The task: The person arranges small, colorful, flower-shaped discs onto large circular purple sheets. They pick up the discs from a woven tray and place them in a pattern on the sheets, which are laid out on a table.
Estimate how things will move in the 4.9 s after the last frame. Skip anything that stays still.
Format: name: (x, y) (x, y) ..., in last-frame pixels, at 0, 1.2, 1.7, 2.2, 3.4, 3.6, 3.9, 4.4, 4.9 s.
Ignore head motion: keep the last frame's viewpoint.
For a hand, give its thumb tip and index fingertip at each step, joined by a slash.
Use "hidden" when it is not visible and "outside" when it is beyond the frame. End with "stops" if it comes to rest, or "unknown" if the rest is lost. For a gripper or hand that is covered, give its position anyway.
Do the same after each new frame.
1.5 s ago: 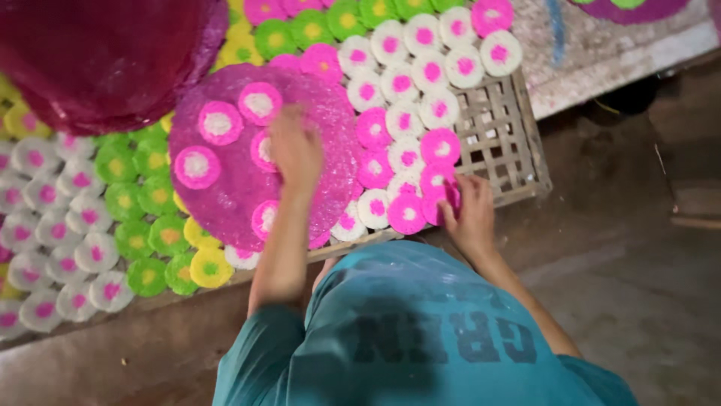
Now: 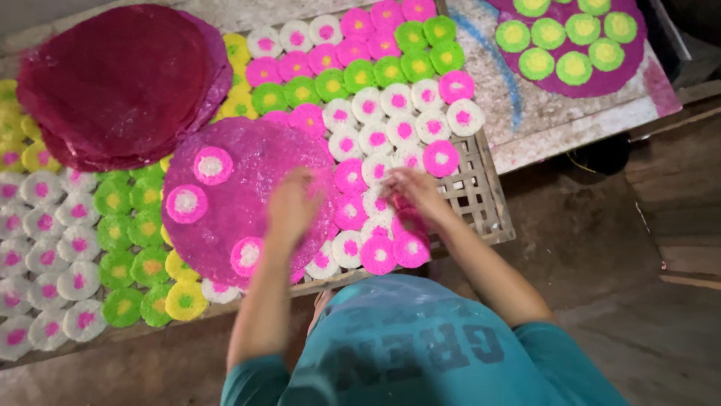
round magenta sheet: (248, 201) (248, 201) (248, 201) (248, 201) (248, 201) (248, 201) (249, 194) (270, 199) (141, 61)
pink disc with white center: (213, 166) (367, 199) (447, 190) (474, 174) stops
pink disc with white center: (186, 204) (186, 204) (189, 205) (223, 186) (414, 194) stops
pink disc with white center: (403, 205) (415, 198) (415, 198) (419, 203) (448, 188) stops
pink disc with white center: (249, 257) (249, 257) (249, 257) (249, 257) (375, 233) (423, 236) (438, 223) (432, 236) (432, 236)
left hand: (324, 189)/(315, 174) (369, 212)/(356, 187) (201, 216)/(175, 204) (235, 194)/(216, 175) (369, 244)/(363, 228) (395, 243)/(387, 216) (333, 228)/(307, 193) (329, 243)/(333, 218) outside
right hand: (394, 177)/(385, 172) (387, 191)/(366, 190) (444, 191)/(452, 173) (405, 205)/(409, 188) (424, 220)/(399, 221) (436, 229)/(432, 212) (443, 223)/(447, 202) (352, 194)/(352, 194) (98, 40)/(87, 37)

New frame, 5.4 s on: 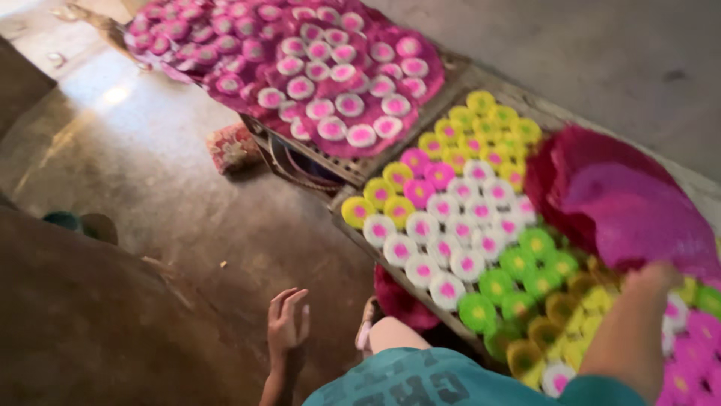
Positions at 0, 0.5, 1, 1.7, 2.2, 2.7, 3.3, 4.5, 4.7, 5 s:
round pink sheet with white discs: (321, 62) (321, 62) (332, 46) (342, 75) (467, 226) (708, 331) (700, 307) stops
left hand: (303, 306)/(302, 291) (296, 175)/(295, 162) (301, 80)/(291, 72) (310, 47)/(321, 29) (455, 161)/(492, 152) (694, 246)/outside outside outside outside outside

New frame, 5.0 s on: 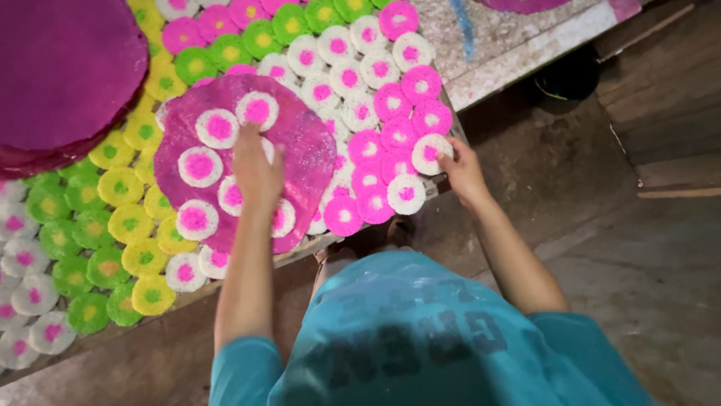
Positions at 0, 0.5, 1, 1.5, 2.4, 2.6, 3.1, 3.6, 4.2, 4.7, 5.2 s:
round magenta sheet: (56, 70) (56, 70) (56, 70) (56, 70) (56, 70) (56, 70) (56, 70) (56, 70) (56, 70) (56, 70) (46, 94)
stack of dark red sheets: (56, 90) (56, 90) (56, 90) (56, 90) (56, 90) (56, 90) (56, 90) (56, 90) (56, 90) (56, 90) (36, 108)
round pink sheet with white discs: (244, 165) (244, 165) (244, 165) (244, 165) (244, 165) (252, 182) (242, 213) (76, 272) outside stops
white disc with pink center: (431, 155) (431, 160) (429, 171) (429, 171) (429, 171) (429, 171) (429, 171) hidden hidden hidden hidden
white disc with pink center: (257, 112) (265, 117) (434, 170) (427, 186) hidden hidden (407, 244) hidden hidden hidden hidden
white disc with pink center: (217, 129) (217, 129) (370, 202) (392, 194) hidden hidden hidden hidden hidden hidden hidden
left hand: (283, 147)/(259, 125) (264, 116)/(246, 102) (387, 207)/(379, 181) (398, 194)/(397, 183) (196, 218)/(164, 208) (192, 221)/(158, 211) (177, 236)/(171, 234) outside outside outside outside
right hand: (436, 155)/(438, 140) (429, 164)/(440, 137) (428, 173)/(424, 160) (428, 185)/(434, 164) (361, 154)/(362, 139) (322, 151)/(326, 135) (295, 167)/(299, 158) (28, 189)/(22, 183) outside outside outside

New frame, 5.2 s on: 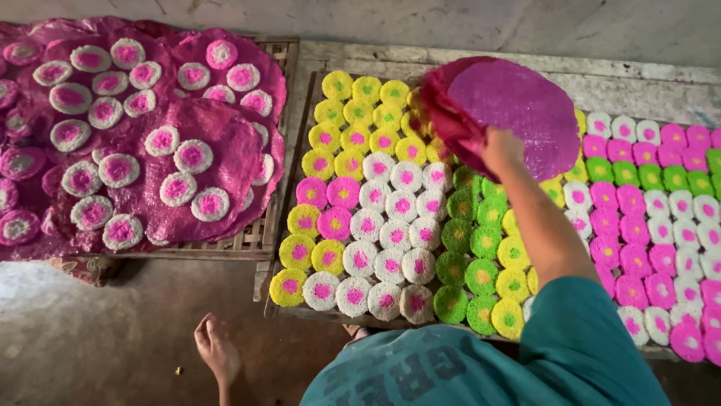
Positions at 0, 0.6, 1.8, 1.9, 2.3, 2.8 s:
round magenta sheet: (514, 117) (513, 111) (490, 20) (441, 1) (239, 87) (289, 82)
stack of dark red sheets: (490, 120) (497, 111) (484, 3) outside (239, 97) (283, 92)
left hand: (207, 319)/(207, 312) (208, 336)/(207, 331) (210, 356)/(210, 349) (213, 360)/(213, 353) (242, 338)/(241, 330) (273, 284)/(285, 276)
right hand: (477, 138)/(493, 135) (459, 153)/(473, 128) outside outside (228, 134)/(224, 121) (392, 174)/(393, 151)

